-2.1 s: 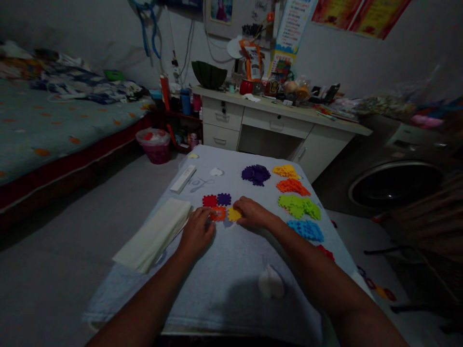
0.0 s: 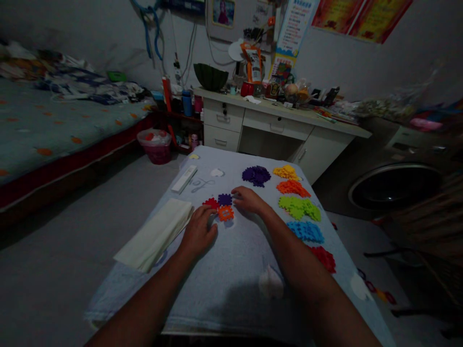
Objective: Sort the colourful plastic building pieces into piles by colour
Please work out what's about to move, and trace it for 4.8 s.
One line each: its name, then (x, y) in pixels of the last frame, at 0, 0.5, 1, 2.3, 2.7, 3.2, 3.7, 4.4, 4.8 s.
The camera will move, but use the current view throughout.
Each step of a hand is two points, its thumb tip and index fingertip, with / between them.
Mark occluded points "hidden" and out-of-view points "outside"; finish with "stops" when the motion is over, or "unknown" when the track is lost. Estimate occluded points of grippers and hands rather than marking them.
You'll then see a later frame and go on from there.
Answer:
purple square building piece: (225, 200) (226, 199) (236, 195) (257, 179) hidden hidden hidden hidden hidden
orange square building piece: (226, 213) (226, 213) (226, 214) (226, 214) (226, 214) (228, 209) (285, 185) (282, 187) hidden
left hand: (214, 224)/(218, 213) (215, 225)/(219, 215) (215, 226)/(220, 216) (214, 226)/(220, 216) (213, 225)/(219, 214) (215, 226)/(220, 215) (215, 226)/(221, 217) (215, 226)/(219, 210) (213, 223)/(212, 202)
right hand: (236, 202)/(231, 195) (233, 206)/(229, 193) (241, 197)/(240, 191) (256, 186)/(255, 179) (234, 211)/(231, 204) (231, 215)/(232, 215) (287, 180)/(289, 183) (287, 183)/(287, 183) (234, 208)/(229, 203)

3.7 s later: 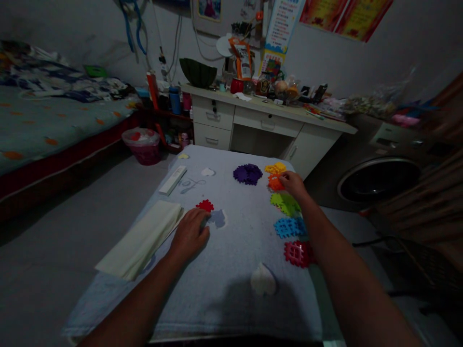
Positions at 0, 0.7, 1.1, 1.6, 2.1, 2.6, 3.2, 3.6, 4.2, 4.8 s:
red square building piece: (205, 206) (206, 207) (206, 208) (208, 213) (289, 233) (298, 251) hidden hidden hidden hidden
left hand: (206, 227)/(211, 218) (206, 227)/(209, 211) (203, 224)/(201, 203) (203, 224)/(200, 203) (206, 229)/(210, 218) (207, 229)/(210, 222) (207, 229)/(211, 222) (207, 229)/(211, 221) (207, 228)/(211, 221) (209, 232)/(216, 223)
right hand: (277, 177)/(280, 180) (278, 180)/(277, 180) (225, 207)/(220, 203) (212, 217)/(210, 216) (295, 228)/(289, 227) (307, 246)/(301, 244) (302, 243)/(297, 236) (254, 241)/(250, 233) (230, 244)/(230, 230) (233, 243)/(232, 233)

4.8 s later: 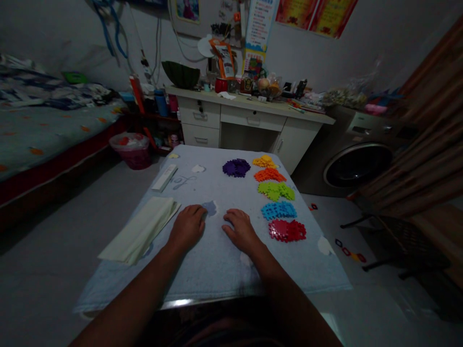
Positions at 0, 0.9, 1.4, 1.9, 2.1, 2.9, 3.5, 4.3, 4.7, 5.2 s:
bunch of red building pieces: (287, 230) (282, 230) (269, 228) (245, 205) (232, 194) (235, 196) (240, 189) stops
bunch of blue building pieces: (279, 210) (279, 210) (279, 210) (279, 210) (279, 210) (277, 210) (257, 208) (235, 196) (233, 193) (223, 194)
bunch of green building pieces: (276, 191) (276, 191) (276, 191) (276, 191) (276, 191) (276, 191) (276, 191) (275, 191) (272, 190) (261, 189)
left hand: (201, 220)/(208, 213) (258, 246)/(260, 225) (264, 242)/(267, 222) (244, 216)/(245, 201) (230, 201)/(227, 186) (239, 212)/(239, 199) (252, 223)/(252, 201) (230, 205)/(233, 192) (227, 205)/(225, 207) (218, 195)/(217, 187)
right hand: (223, 227)/(222, 219) (286, 222)/(290, 217) (265, 221)/(263, 221) (239, 193)/(241, 198) (232, 180)/(232, 183) (277, 211)/(289, 200) (254, 212)/(256, 199) (266, 186)/(265, 182) (278, 188)/(290, 185) (261, 191)/(265, 180)

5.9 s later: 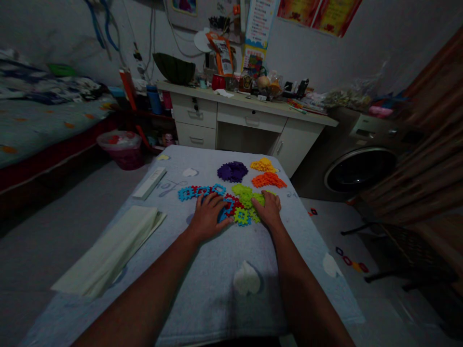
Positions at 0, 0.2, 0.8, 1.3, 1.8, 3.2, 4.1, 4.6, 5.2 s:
bunch of red building pieces: (231, 204) (226, 210) (222, 212) (225, 211) hidden hidden hidden hidden hidden
bunch of blue building pieces: (205, 196) (202, 195) (189, 195) (184, 194) (200, 216) (210, 212) hidden hidden hidden
bunch of green building pieces: (247, 203) (241, 202) (217, 196) (218, 198) (210, 195) (224, 219) stops
bunch of orange building pieces: (269, 180) (269, 180) (269, 180) (269, 180) (269, 180) hidden (221, 200) (217, 199) (212, 200)
left hand: (232, 220)/(229, 205) (233, 222)/(230, 203) (212, 201)/(202, 184) (211, 203)/(211, 197) (196, 193)/(196, 188) (205, 196)/(204, 192) (211, 200)/(209, 188) (191, 193)/(194, 189) (194, 197)/(198, 192)
right hand: (253, 199)/(260, 191) (246, 202)/(249, 192) (225, 178)/(220, 182) (225, 196)/(227, 183) (207, 210)/(202, 205) unknown

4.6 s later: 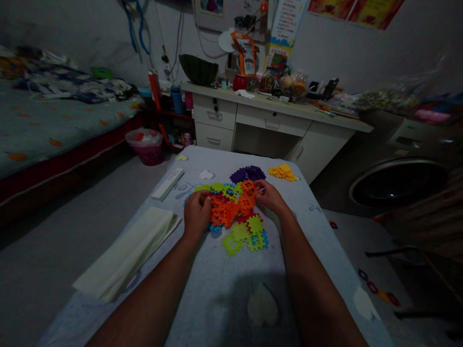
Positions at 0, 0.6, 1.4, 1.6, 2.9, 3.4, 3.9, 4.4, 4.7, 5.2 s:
bunch of orange building pieces: (233, 206) (227, 207) (246, 217) (246, 217) (247, 230) (244, 225) (266, 204) stops
bunch of purple building pieces: (247, 174) (247, 174) (245, 178) (245, 178) (229, 212) (236, 203) (213, 207) (232, 200) (224, 201) (228, 217)
left hand: (208, 198)/(210, 194) (210, 203)/(214, 197) (222, 208)/(222, 199) (223, 208)/(223, 200) unknown
right hand: (253, 197)/(251, 186) (230, 218)/(228, 213) (241, 170)/(250, 163) (241, 174)/(247, 168) (238, 231)/(237, 197) (251, 209)/(252, 187) (216, 229)/(213, 207) (244, 218)/(239, 202) (235, 205)/(231, 192) (269, 168)/(280, 158)

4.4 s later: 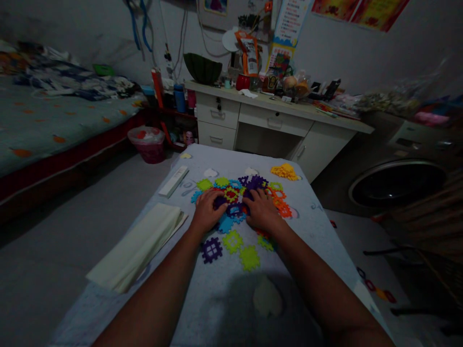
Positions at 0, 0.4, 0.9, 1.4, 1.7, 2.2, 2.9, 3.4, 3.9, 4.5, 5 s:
bunch of purple building pieces: (239, 198) (232, 198) (238, 212) (238, 212) (238, 212) (238, 212) (238, 212) (238, 212) (238, 212) hidden hidden
bunch of yellow building pieces: (285, 172) (285, 172) (283, 169) (283, 171) (284, 172) (243, 200) (245, 203) (245, 203) (245, 203) (239, 208) (238, 205)
few yellow building pieces: hidden hidden hidden hidden hidden (288, 180) (281, 180) (278, 184) (259, 181) hidden hidden
left hand: (226, 205)/(225, 196) (221, 199)/(222, 189) (228, 202)/(226, 195) (226, 203)/(225, 197) (226, 202)/(225, 197) (223, 196)/(225, 193) (229, 202)/(226, 197) (229, 202)/(227, 197) (228, 200)/(227, 197) (233, 207)/(232, 198) (223, 202)/(220, 193)
right hand: (248, 215)/(243, 200) (240, 202)/(236, 190) (273, 167)/(282, 158) unknown

